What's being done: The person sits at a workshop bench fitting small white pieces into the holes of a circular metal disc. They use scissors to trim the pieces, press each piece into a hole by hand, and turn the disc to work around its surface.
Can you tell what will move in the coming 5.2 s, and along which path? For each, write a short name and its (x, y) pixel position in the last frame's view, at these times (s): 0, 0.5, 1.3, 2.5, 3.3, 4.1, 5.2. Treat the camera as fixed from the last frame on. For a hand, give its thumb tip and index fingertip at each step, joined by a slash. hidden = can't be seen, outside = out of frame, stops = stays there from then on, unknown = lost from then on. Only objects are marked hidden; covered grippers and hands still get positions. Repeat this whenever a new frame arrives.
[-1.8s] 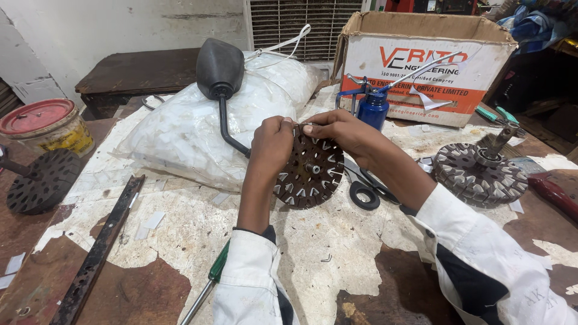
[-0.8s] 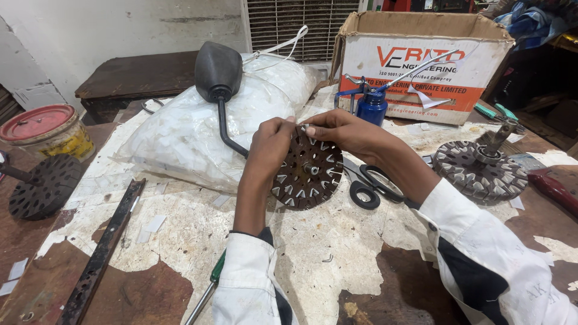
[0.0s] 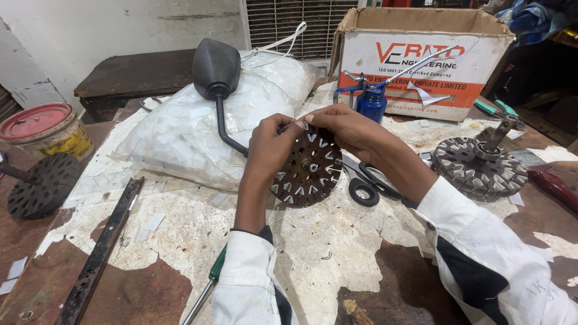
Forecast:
dark slotted metal disc with white inserts: (305, 168) (308, 169) (306, 174) (306, 174) (307, 180) (306, 178) (308, 174)
small white insert piece: (301, 123) (302, 126) (305, 132) hidden hidden hidden (312, 133)
left hand: (300, 123)/(296, 129) (295, 119)/(308, 126) (297, 136)/(303, 129) (297, 135)/(305, 130) (299, 140)/(304, 129) (277, 119)/(298, 133) (288, 119)/(304, 137)
right hand: (309, 117)/(300, 125) (311, 129)/(317, 121) (310, 138)/(309, 126) (303, 133)/(314, 128) (304, 146)/(315, 136) (305, 134)/(316, 128) (313, 138)/(307, 138)

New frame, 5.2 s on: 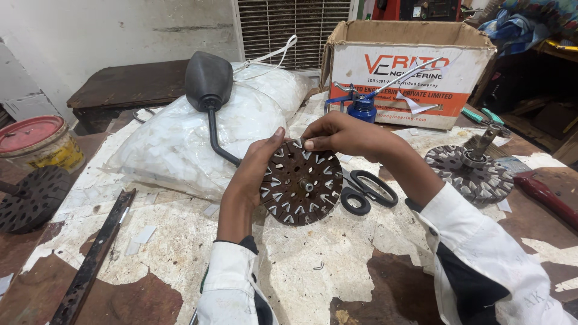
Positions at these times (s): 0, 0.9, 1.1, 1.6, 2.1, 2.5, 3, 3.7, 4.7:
dark slotted metal disc with white inserts: (301, 183) (305, 182) (307, 182) (311, 182) (319, 182) (316, 180) (314, 174) stops
small white insert piece: (304, 143) (307, 142) (309, 140) (309, 137) (308, 135) (307, 133) (310, 130) (309, 130) hidden
left hand: (280, 129)/(297, 147) (288, 130)/(300, 145) (289, 130)/(300, 142) (305, 134)/(305, 141) (312, 132)/(308, 138) (308, 132)/(302, 135) (305, 128)/(303, 130) (304, 127)/(305, 128) (308, 129)/(311, 130)
right hand: (305, 147)/(299, 147) (316, 141)/(315, 122) (306, 150)/(313, 139) (311, 139)/(326, 137) (320, 138)/(335, 137) (315, 136)/(324, 131) (317, 135)/(322, 130) (316, 133)/(322, 127) (323, 121)/(323, 127)

